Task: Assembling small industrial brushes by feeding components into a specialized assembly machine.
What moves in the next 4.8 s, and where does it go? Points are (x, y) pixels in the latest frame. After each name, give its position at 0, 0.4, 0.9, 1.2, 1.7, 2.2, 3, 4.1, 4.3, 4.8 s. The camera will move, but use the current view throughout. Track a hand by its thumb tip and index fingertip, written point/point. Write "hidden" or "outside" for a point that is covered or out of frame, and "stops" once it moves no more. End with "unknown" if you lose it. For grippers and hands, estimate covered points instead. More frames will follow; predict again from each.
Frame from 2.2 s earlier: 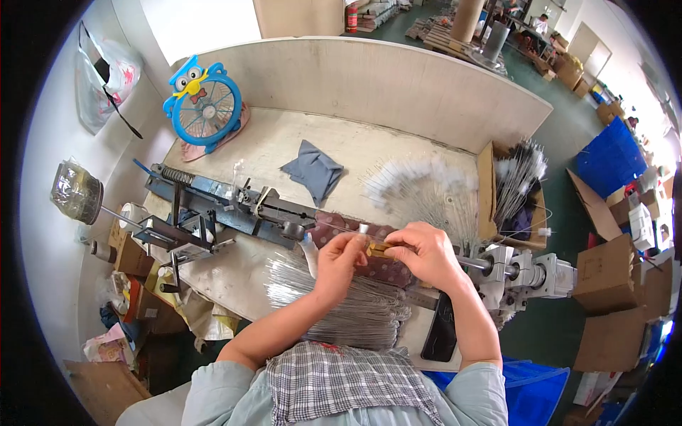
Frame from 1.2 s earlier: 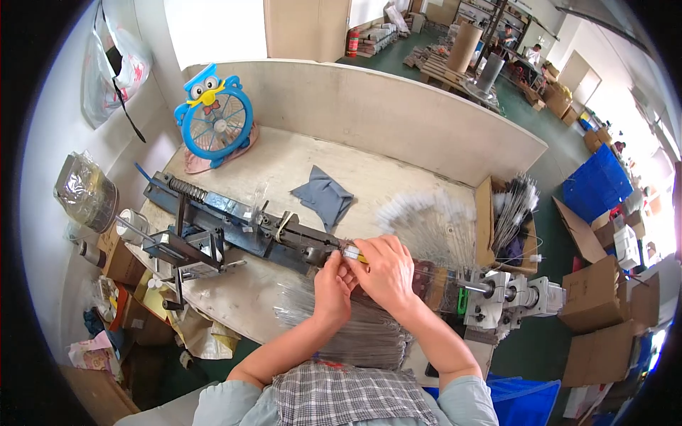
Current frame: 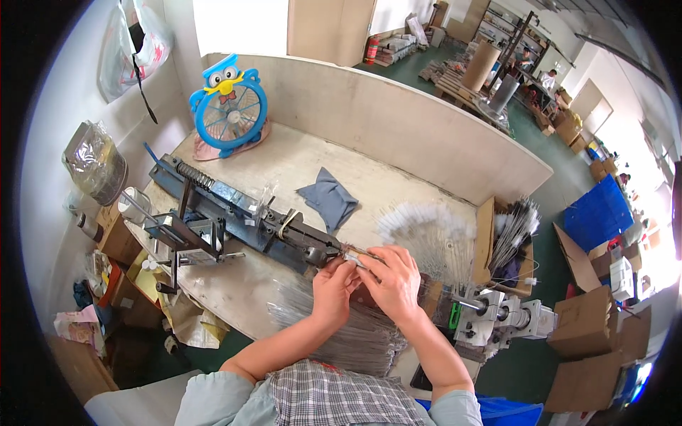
yellow bristle holder: (355, 256) (355, 257) (353, 264) (345, 268) (345, 268) (345, 268) (345, 268) hidden hidden (339, 265)
white clamp lever: (346, 280) (346, 280) (346, 280) (346, 280) (346, 280) (336, 281) (270, 254) (335, 284) (332, 282) (322, 275)
black cutter crank handle: (166, 289) (166, 289) (166, 289) (166, 289) (148, 284) (166, 289) stops
wire brush stem: hidden hidden hidden hidden hidden hidden (439, 295) (412, 281) (414, 281) (391, 273)
left hand: (349, 264)/(351, 258) (350, 261)/(353, 257) (326, 256)/(353, 259) (305, 276)/(312, 270) (148, 266)/(157, 269) (344, 285)/(345, 283) (418, 304)/(416, 296) (308, 257)/(320, 280) (334, 279)/(320, 291) (332, 289)/(322, 284)
right hand: (364, 271)/(366, 258) (365, 272)/(368, 258) (385, 280)/(387, 273) (388, 317)/(389, 310) (398, 323)/(398, 321) (402, 325)/(398, 317) (462, 278)/(464, 273) (343, 257)/(345, 257) (344, 258)/(345, 255) (345, 274)/(349, 267)

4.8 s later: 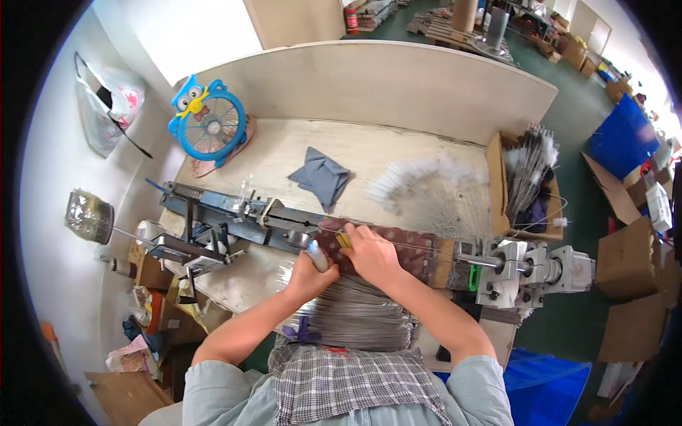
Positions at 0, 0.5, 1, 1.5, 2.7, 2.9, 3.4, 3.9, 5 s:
yellow bristle holder: (343, 241) (350, 260) (375, 248) (394, 245) (346, 230) stops
white bristle tuft: hidden hidden (256, 258) (378, 240) (313, 231) (315, 231) (316, 238) stops
left hand: (337, 267)/(327, 264) (231, 258)/(239, 262) (274, 263)/(281, 267) (379, 247)/(387, 250) (336, 236)/(343, 234) (336, 237)/(341, 232) (339, 237)/(342, 231) (341, 236)/(345, 231) (331, 237)/(344, 234)
right hand: (345, 250)/(349, 242) (353, 265)/(358, 257) (382, 253)/(381, 243) (401, 248)/(401, 239) (350, 242)/(347, 226) (356, 244)/(351, 231) (357, 244)/(352, 230) (359, 244)/(356, 230) (373, 248)/(373, 237)

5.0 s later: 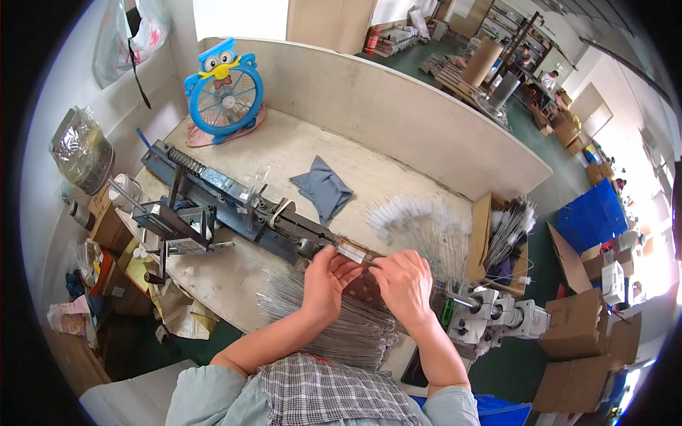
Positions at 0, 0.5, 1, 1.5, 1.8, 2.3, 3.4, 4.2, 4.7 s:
yellow bristle holder: (353, 251) (352, 263) (352, 263) (352, 263) (352, 263) (352, 263) hidden (341, 266) (344, 284)
white clamp lever: (329, 272) (329, 272) (329, 272) (329, 272) (353, 283) (308, 252) (308, 252) (321, 269) (320, 274)
black cutter crank handle: (155, 279) (155, 279) (139, 262) (161, 278) stops
wire brush stem: hidden hidden hidden hidden hidden hidden (405, 278) (386, 271) (386, 271)
white bristle tuft: (351, 252) (379, 254) (379, 254) (379, 254) (379, 254) (379, 254) hidden hidden hidden
left hand: (335, 251)/(346, 251) (326, 263)/(336, 260) (140, 253)/(151, 257) (266, 268)/(274, 265) (345, 271)/(347, 274) (339, 311)/(347, 330) (290, 267)/(301, 276) (332, 279)/(330, 274) (217, 247)/(226, 253)
right hand: (374, 270)/(377, 260) (379, 295)/(382, 288) (384, 319)/(386, 318) (407, 325)/(400, 317) (411, 323)/(406, 314) (468, 316)/(468, 301) (337, 249)/(339, 246) (348, 283)/(354, 274) (355, 288)/(355, 281)

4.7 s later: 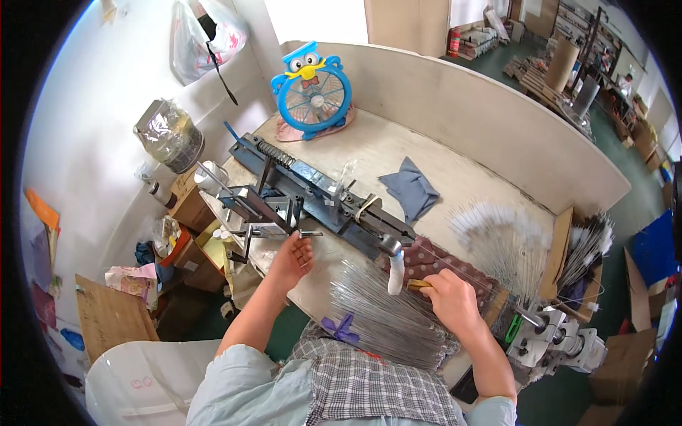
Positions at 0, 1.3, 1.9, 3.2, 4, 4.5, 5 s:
yellow bristle holder: (419, 284) (430, 243) (430, 254) (430, 250) (431, 249) (428, 254) (425, 261)
left hand: (299, 235)/(307, 241) (419, 252)/(423, 259) (408, 246)/(424, 251) (424, 255)/(426, 250) (423, 253)/(426, 249) (394, 243)/(423, 251) (344, 256)/(355, 252)
right hand: (428, 290)/(429, 283) (439, 251)/(440, 249) (425, 260)/(434, 243) (438, 267)/(442, 254) (435, 264)/(439, 249) (446, 278)/(450, 269) (463, 309)/(464, 302)

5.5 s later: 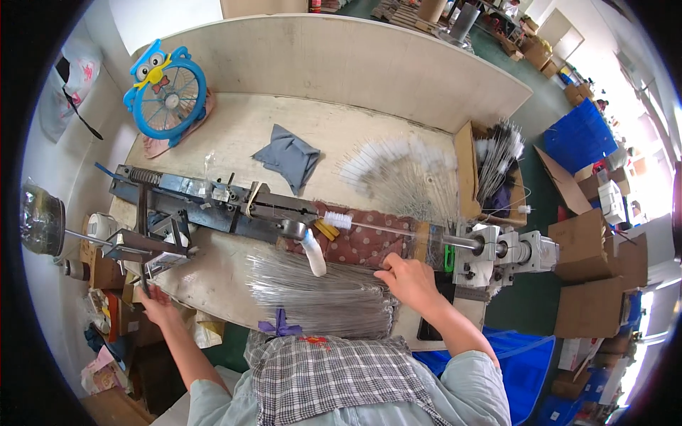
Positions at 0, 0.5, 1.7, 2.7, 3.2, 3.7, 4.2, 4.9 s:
yellow bristle holder: (327, 229) (327, 229) (327, 229) hidden hidden (325, 243) (370, 215) (347, 210)
white clamp lever: (313, 252) (312, 252) (244, 240) (309, 248) (300, 245) (295, 248) (295, 248) hidden
wire brush stem: hidden (356, 263) (411, 226) (398, 231) (376, 228) (376, 228) hidden hidden
white bristle tuft: hidden hidden hidden hidden hidden hidden (349, 226) (323, 212)
left hand: (137, 286)/(146, 284) (302, 245)/(302, 240) (399, 216)/(402, 210) (310, 240)/(301, 251) (307, 250)/(299, 244) (190, 251)/(200, 254) (341, 237)/(348, 237) (320, 222)/(327, 224)
right hand: (378, 274)/(388, 268) (397, 274)/(393, 266) (429, 231)/(428, 227) (318, 218)/(318, 213) (326, 235)/(329, 229) (332, 247)/(331, 238) (379, 221)/(377, 211) (362, 219)/(364, 210)

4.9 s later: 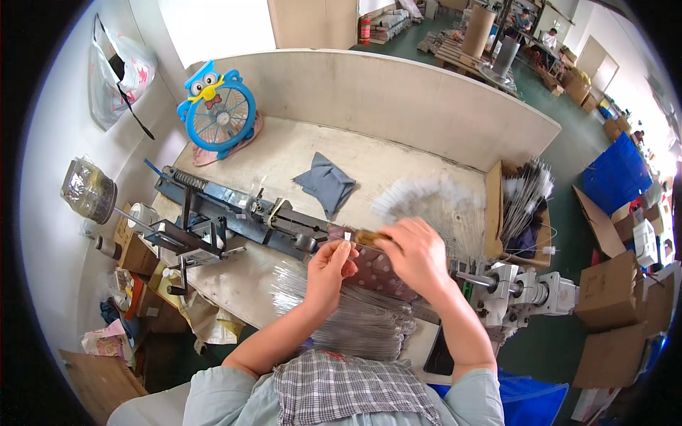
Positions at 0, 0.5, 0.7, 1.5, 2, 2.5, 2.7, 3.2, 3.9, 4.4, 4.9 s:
yellow bristle holder: (369, 237) (359, 244) (360, 245) (350, 238) (355, 240) (355, 241) (355, 239) (359, 241) (356, 245) (356, 254) (356, 254)
black cutter crank handle: (177, 290) (177, 290) (177, 290) (177, 290) (177, 290) (177, 290) (177, 290) (177, 290) (177, 290) (177, 290) (164, 278)
left hand: (344, 245)/(350, 248) (335, 237)/(356, 247) (326, 238)/(349, 242) (341, 245)/(344, 242) (340, 245)/(347, 241) (345, 246)/(350, 238) (340, 245)/(347, 238) (346, 246)/(351, 241) (317, 243)/(343, 243) (319, 262)/(329, 255) (159, 273)/(169, 274)
right hand: (381, 246)/(384, 239) (358, 238)/(360, 232) (350, 245)/(356, 232) (359, 253)/(358, 239) (356, 252)/(353, 238) (361, 253)/(360, 239) (356, 252)/(353, 237) (361, 252)/(361, 235) (376, 262)/(377, 251) (384, 286)/(383, 275) (400, 310)/(397, 305)

